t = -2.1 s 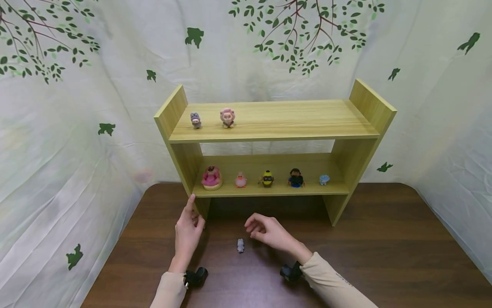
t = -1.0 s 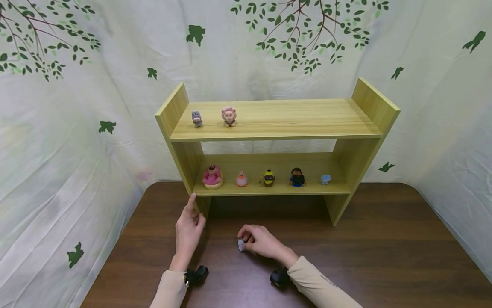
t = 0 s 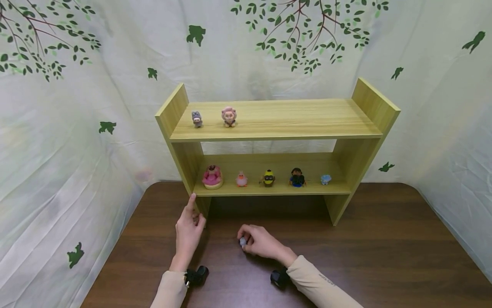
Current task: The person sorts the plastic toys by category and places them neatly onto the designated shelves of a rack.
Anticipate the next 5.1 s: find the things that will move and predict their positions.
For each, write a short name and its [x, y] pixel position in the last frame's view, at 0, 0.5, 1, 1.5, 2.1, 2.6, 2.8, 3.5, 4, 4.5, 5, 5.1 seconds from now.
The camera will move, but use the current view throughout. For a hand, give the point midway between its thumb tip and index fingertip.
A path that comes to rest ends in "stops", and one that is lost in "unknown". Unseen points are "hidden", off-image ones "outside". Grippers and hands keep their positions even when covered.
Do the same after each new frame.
small gray donkey figurine: [243, 243] [246, 237] [247, 232] [251, 223] [258, 213] [265, 200] [266, 195] [270, 178] [274, 166] [277, 154] [277, 148] [277, 146]
right hand: [234, 243] [239, 236] [240, 231] [242, 224] [251, 213] [257, 199] [258, 194] [262, 178] [266, 166] [269, 154] [269, 147] [269, 145]

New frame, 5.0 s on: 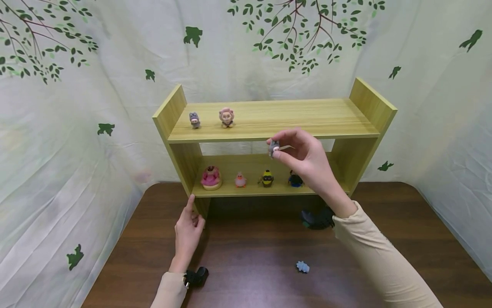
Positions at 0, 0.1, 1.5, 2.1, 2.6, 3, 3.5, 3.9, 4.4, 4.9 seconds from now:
small gray donkey figurine: [274, 148] [275, 146] [273, 114] [271, 111] [271, 114] stops
right hand: [266, 148] [266, 146] [264, 114] [262, 111] [262, 113] [261, 115] [265, 111] [273, 110] [284, 116] [295, 125]

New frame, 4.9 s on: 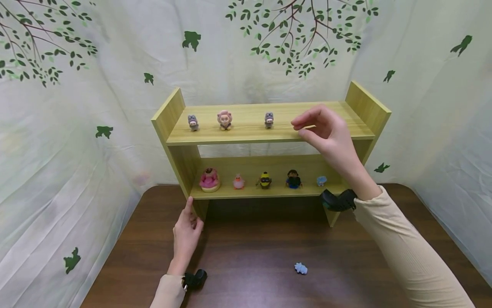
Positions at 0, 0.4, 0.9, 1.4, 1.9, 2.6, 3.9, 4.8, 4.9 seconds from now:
right hand: [291, 127] [297, 134] [302, 150] [301, 169] [293, 189] [288, 212] [284, 243] [288, 266] [289, 267]

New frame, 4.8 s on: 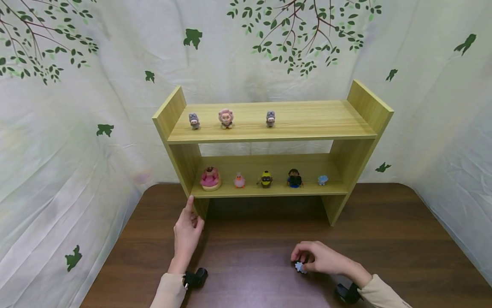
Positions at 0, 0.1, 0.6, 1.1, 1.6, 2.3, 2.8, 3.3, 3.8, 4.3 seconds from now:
small light blue figurine: [300, 267] [300, 267] [301, 267] [300, 265] [296, 250] [295, 237] [298, 226] [303, 217] [307, 208] [310, 194]
right hand: [289, 265] [290, 266] [289, 270] [289, 267] [286, 250] [286, 234] [289, 227] [294, 217] [299, 207] [303, 194]

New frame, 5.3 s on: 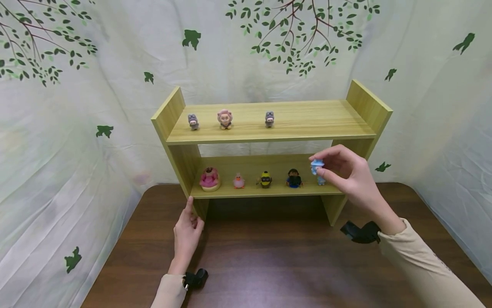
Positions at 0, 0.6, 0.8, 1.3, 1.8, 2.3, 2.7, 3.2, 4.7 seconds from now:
small light blue figurine: [317, 167] [320, 152] [321, 149] [328, 134] [329, 121] [326, 114] [323, 114] [320, 117] [319, 118]
right hand: [310, 166] [313, 152] [314, 148] [322, 133] [321, 119] [318, 113] [315, 112] [311, 115] [321, 113]

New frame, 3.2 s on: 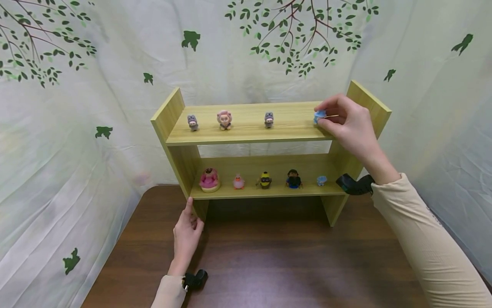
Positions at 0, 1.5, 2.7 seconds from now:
right hand: [310, 115] [320, 114] [333, 159]

